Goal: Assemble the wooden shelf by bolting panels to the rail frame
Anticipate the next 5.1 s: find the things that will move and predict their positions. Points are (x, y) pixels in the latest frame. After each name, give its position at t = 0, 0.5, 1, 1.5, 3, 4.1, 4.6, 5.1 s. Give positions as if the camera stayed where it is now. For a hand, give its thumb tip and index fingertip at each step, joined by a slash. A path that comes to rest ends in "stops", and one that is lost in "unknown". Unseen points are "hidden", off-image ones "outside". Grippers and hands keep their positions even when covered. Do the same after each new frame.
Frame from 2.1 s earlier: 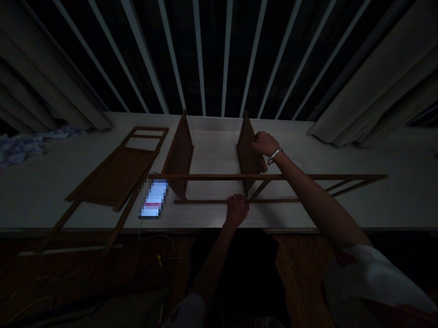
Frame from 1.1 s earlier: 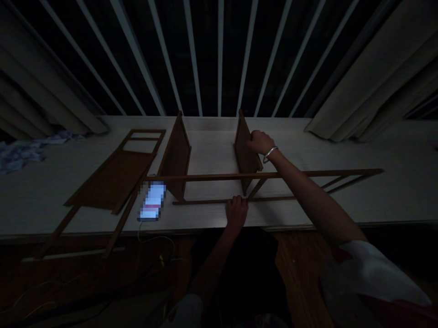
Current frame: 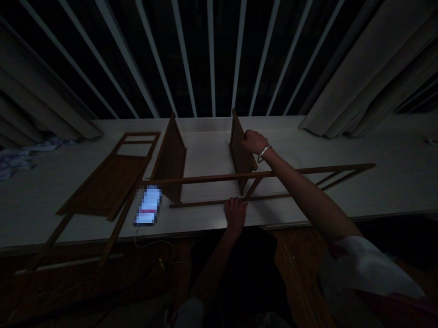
left hand: (246, 204)/(243, 203) (245, 204)/(243, 203) (244, 205)/(245, 204) (249, 210)/(248, 211) (237, 195)/(238, 194) (234, 196)/(235, 196) (232, 195)/(233, 196) (229, 195)/(229, 195)

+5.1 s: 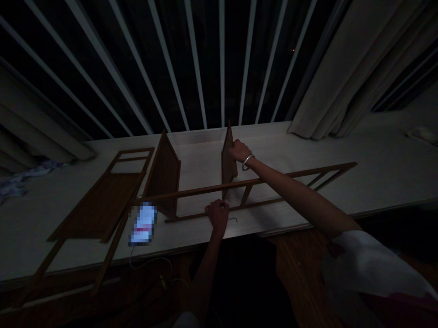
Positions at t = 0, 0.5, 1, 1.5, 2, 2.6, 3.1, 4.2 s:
left hand: (224, 204)/(225, 205) (223, 205)/(223, 206) (240, 221)/(242, 221) (240, 218)/(244, 217) (240, 218)/(244, 216) (241, 211)/(240, 210) stops

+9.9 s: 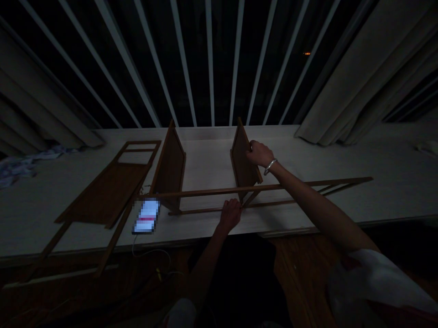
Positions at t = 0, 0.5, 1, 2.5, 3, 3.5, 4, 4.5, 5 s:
right hand: (247, 152)/(250, 148) (249, 153)/(252, 149) (246, 153)/(249, 149) (240, 148)/(241, 139) (239, 146)/(237, 146) (239, 151)/(238, 146) stops

